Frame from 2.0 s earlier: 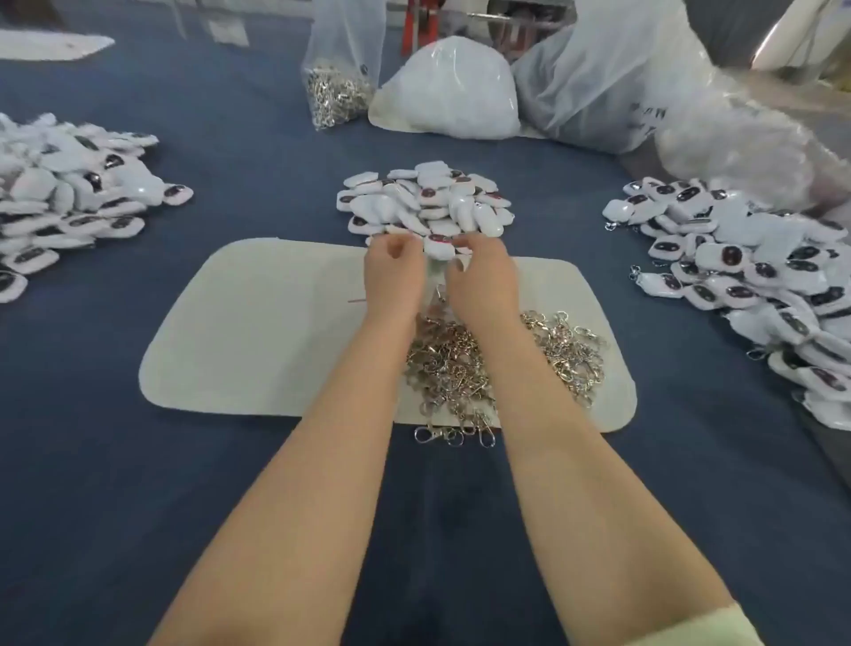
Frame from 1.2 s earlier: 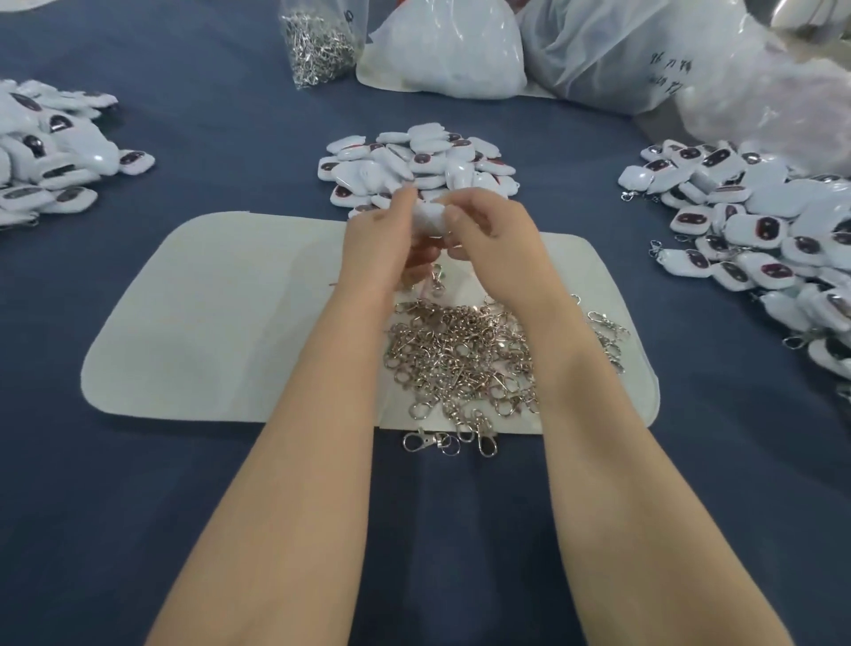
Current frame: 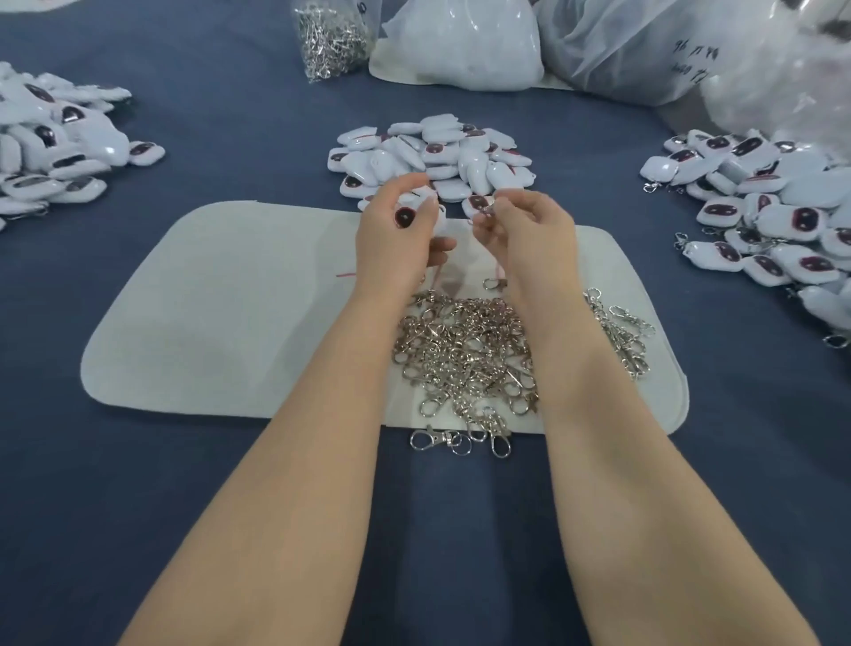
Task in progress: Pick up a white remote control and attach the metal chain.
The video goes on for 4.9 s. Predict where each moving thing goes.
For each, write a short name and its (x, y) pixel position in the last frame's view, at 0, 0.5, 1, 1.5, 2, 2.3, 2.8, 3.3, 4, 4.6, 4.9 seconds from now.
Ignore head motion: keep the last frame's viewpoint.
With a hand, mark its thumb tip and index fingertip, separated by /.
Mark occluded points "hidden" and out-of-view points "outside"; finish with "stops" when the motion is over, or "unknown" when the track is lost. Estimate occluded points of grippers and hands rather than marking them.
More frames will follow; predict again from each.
metal keychain clasp: (489, 212) (463, 201) (459, 205) (460, 206) (458, 221) (458, 212) (452, 205) (457, 204) (454, 210) (453, 216) (452, 217)
left hand: (426, 200)/(432, 180) (459, 205)/(464, 200) (440, 201)/(450, 206) (440, 201)/(448, 211) (443, 211)/(450, 211) (445, 213)/(449, 216) (434, 207)/(438, 209) (441, 214)/(444, 213) stops
right hand: (500, 207)/(493, 200) (473, 207)/(469, 198) (484, 207)/(471, 194) (490, 211)/(464, 200) (470, 210)/(463, 205) (469, 207)/(469, 200) (457, 210)/(457, 206) (469, 210)/(465, 198) (461, 216)/(463, 206) (462, 218)/(461, 209) (458, 220)/(460, 213)

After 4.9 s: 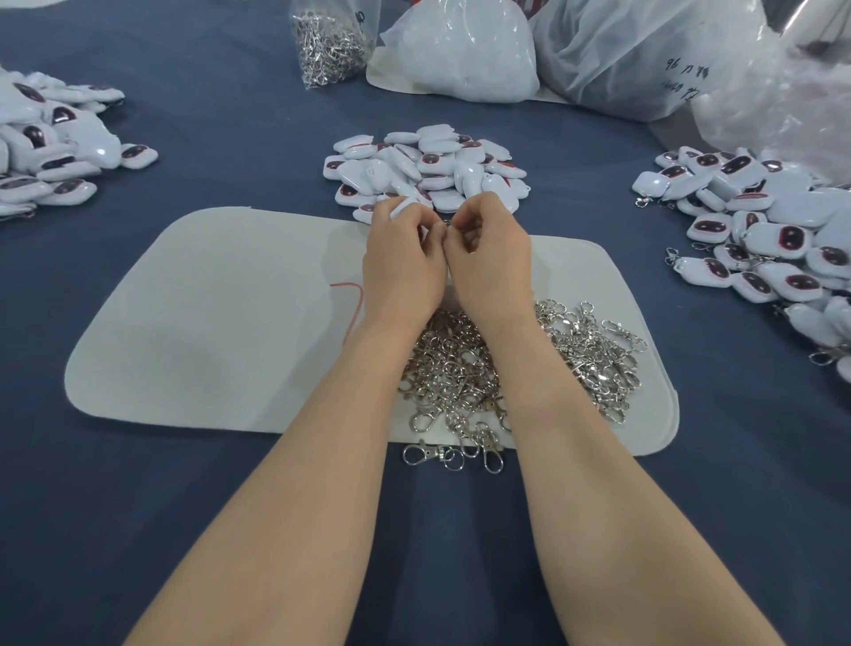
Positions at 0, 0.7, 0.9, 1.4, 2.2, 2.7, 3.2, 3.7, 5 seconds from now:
white remote control: (410, 213) (411, 209) (416, 203) (410, 207) (410, 202) (420, 225) (425, 227) (437, 220) (437, 212)
metal keychain clasp: (447, 229) (450, 232) (454, 232) (449, 229) (452, 219) (453, 218) (459, 218) (473, 219) (461, 226)
left hand: (430, 225)/(436, 230) (436, 223)/(440, 227) (444, 226)/(445, 228) (431, 223)/(437, 224) (432, 218)/(437, 222) (441, 217)/(448, 217) (446, 217)/(455, 215) (444, 223)/(435, 200) (436, 208)/(436, 213)
right hand: (453, 233)/(455, 226) (459, 231)/(455, 224) (466, 231)/(461, 224) (454, 232)/(455, 225) (448, 229)/(450, 227) (455, 224)/(462, 219) (465, 222)/(469, 219) (474, 228)/(476, 221) (466, 205)/(465, 199)

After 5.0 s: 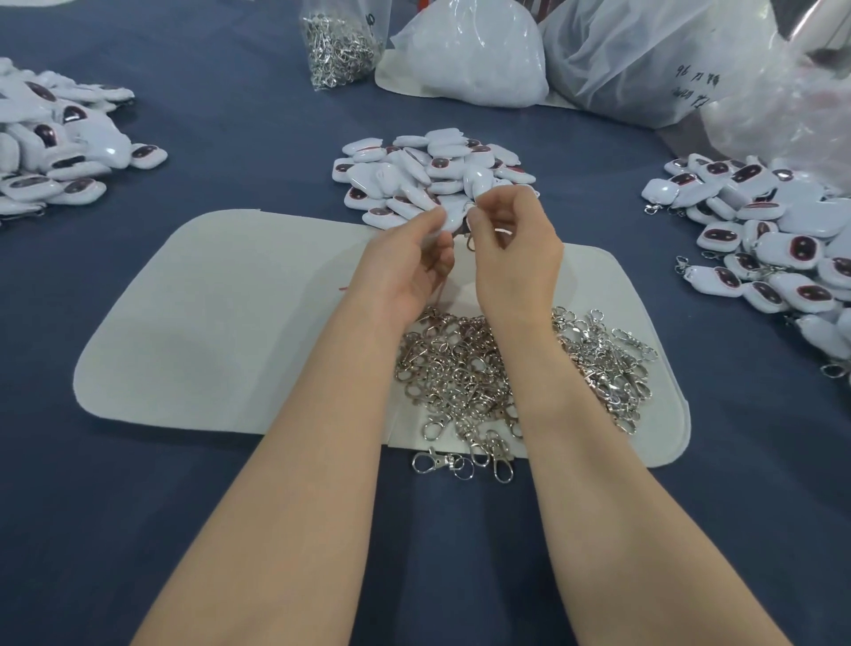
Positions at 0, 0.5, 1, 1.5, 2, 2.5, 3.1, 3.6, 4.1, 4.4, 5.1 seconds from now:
white remote control: (448, 217) (441, 205) (442, 210) (445, 206) (436, 198) (452, 213) (449, 192) (446, 213) (442, 196) (460, 196) (445, 211)
metal keychain clasp: (472, 232) (468, 227) (466, 198) (496, 217) (499, 219) (479, 203) (476, 225) (471, 208) (472, 220) (471, 217) (471, 210)
left hand: (447, 214)/(447, 219) (452, 204)/(441, 172) (439, 203)/(441, 212) (437, 201)/(435, 200) (436, 189)/(425, 172) (444, 209)/(442, 210) (454, 191)/(457, 153) (436, 208)/(439, 210) (443, 196)/(443, 157) (459, 198)/(475, 154) (439, 211)/(441, 216)
right hand: (478, 211)/(477, 205) (478, 226)/(468, 224) (469, 208)/(472, 188) (492, 207)/(482, 211) (494, 210)/(485, 205) (478, 207)/(475, 205) (487, 218)/(478, 227) (473, 215)/(472, 208) (485, 216)/(477, 224) (479, 221)/(471, 230) (478, 215)/(468, 208)

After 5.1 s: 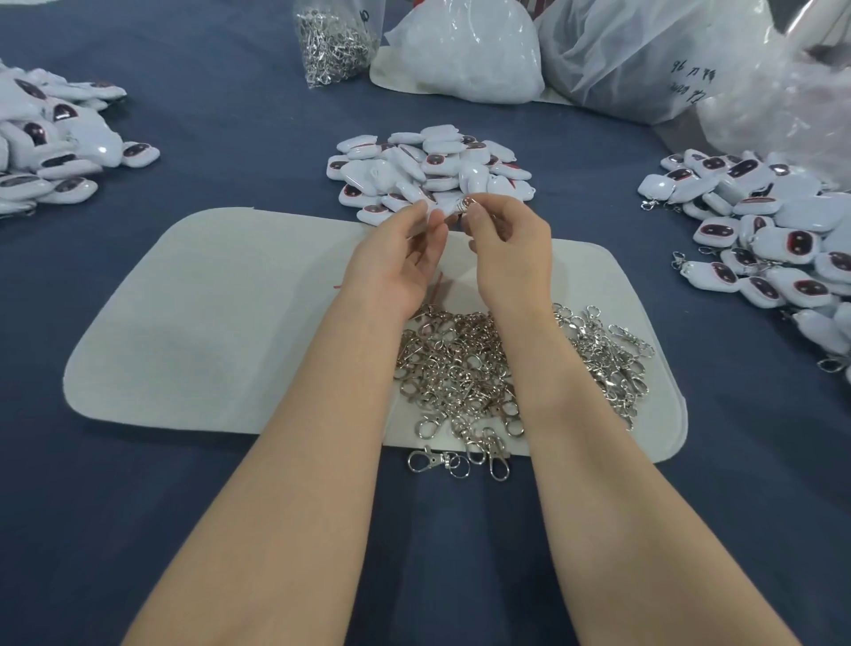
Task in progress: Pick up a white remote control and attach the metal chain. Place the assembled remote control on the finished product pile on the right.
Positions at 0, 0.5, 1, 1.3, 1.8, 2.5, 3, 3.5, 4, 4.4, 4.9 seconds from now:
white remote control: (440, 208) (443, 207) (447, 208) (453, 211) (467, 185) (464, 217) (609, 237) stops
metal keychain clasp: (465, 206) (480, 211) (471, 221) (485, 219) (474, 228) (465, 259) (569, 227) stops
white remote control: hidden hidden hidden hidden hidden (490, 212) (490, 212) (478, 221) (455, 195) (387, 184) (341, 208)
left hand: (433, 207)/(436, 213) (432, 203)/(437, 210) (444, 207)/(445, 212) (452, 206)/(452, 210) (478, 184)/(465, 173) (433, 212)/(439, 202) (388, 211)/(374, 194) (408, 215)/(395, 198) (419, 174)/(436, 200) (387, 187)/(397, 193) (354, 184)/(364, 198)
right hand: (473, 211)/(463, 204) (488, 216)/(475, 197) (479, 205)/(474, 199) (498, 203)/(490, 197) (491, 211)/(478, 219) (470, 222)/(485, 222) (476, 230)/(483, 200) (446, 232)/(460, 218) (494, 195)/(477, 171) (436, 210)/(423, 194) (420, 266)/(421, 256)

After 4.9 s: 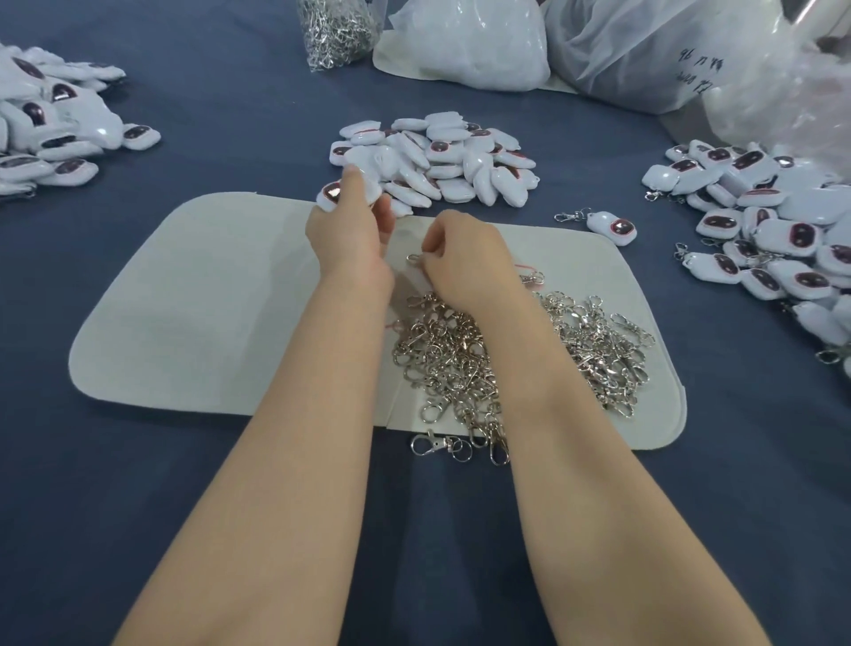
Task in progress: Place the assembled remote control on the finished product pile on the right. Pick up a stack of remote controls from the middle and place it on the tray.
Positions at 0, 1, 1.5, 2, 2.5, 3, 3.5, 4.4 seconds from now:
white remote control: (346, 192) (404, 202) (426, 213) (438, 221) (444, 227) (435, 294) (428, 348) (428, 348)
metal keychain clasp: (416, 260) (431, 259) (468, 200) (474, 206) (461, 209) (464, 266) (467, 315) (467, 315)
stack of white remote controls: (433, 159) (433, 159) (433, 159) (433, 159) (433, 159) (433, 159) (435, 170) (435, 184)
left hand: (357, 169)/(367, 183) (404, 205)/(400, 186) (463, 198)/(465, 208) (463, 220)/(464, 223) (461, 219)/(462, 225) (453, 212)/(441, 191) (402, 134)/(389, 129) (415, 143)/(414, 131)
right hand: (423, 253)/(423, 243) (432, 261)/(427, 255) (473, 203)/(471, 199) (497, 201)/(490, 186) (462, 208)/(452, 210) (490, 171)/(484, 164) (449, 108)/(449, 93) (438, 128)/(442, 134)

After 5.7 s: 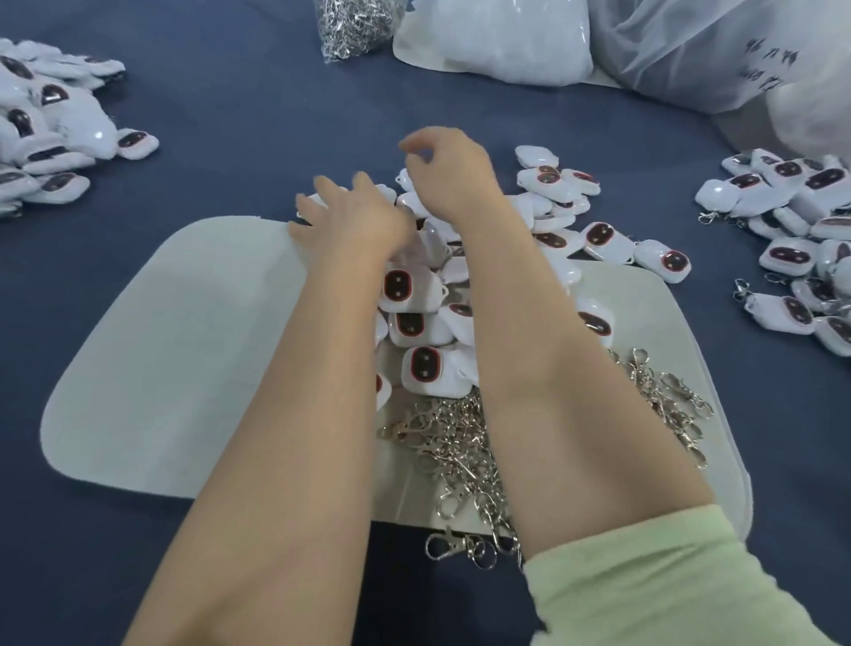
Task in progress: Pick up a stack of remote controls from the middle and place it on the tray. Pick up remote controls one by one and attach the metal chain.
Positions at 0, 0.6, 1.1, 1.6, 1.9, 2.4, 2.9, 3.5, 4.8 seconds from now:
stack of white remote controls: (445, 280) (450, 298) (479, 353) (492, 462) stops
white remote control: hidden hidden hidden hidden (499, 290) (489, 293) (491, 264) (412, 247) (485, 283)
left hand: (391, 207)/(357, 190) (431, 203)/(412, 206) (475, 229)/(477, 243) (468, 225)/(476, 221) (472, 273)/(484, 266) (451, 299)/(476, 280) (497, 268)/(480, 302) (414, 247)/(421, 274) (501, 288)/(486, 271)
right hand: (416, 154)/(398, 143) (452, 197)/(451, 214) (489, 212)/(504, 240) (544, 227)/(518, 229) (546, 281)/(526, 265) (493, 325)/(486, 312) (532, 282)/(525, 282) (506, 340)/(488, 339) (546, 266)/(556, 267)

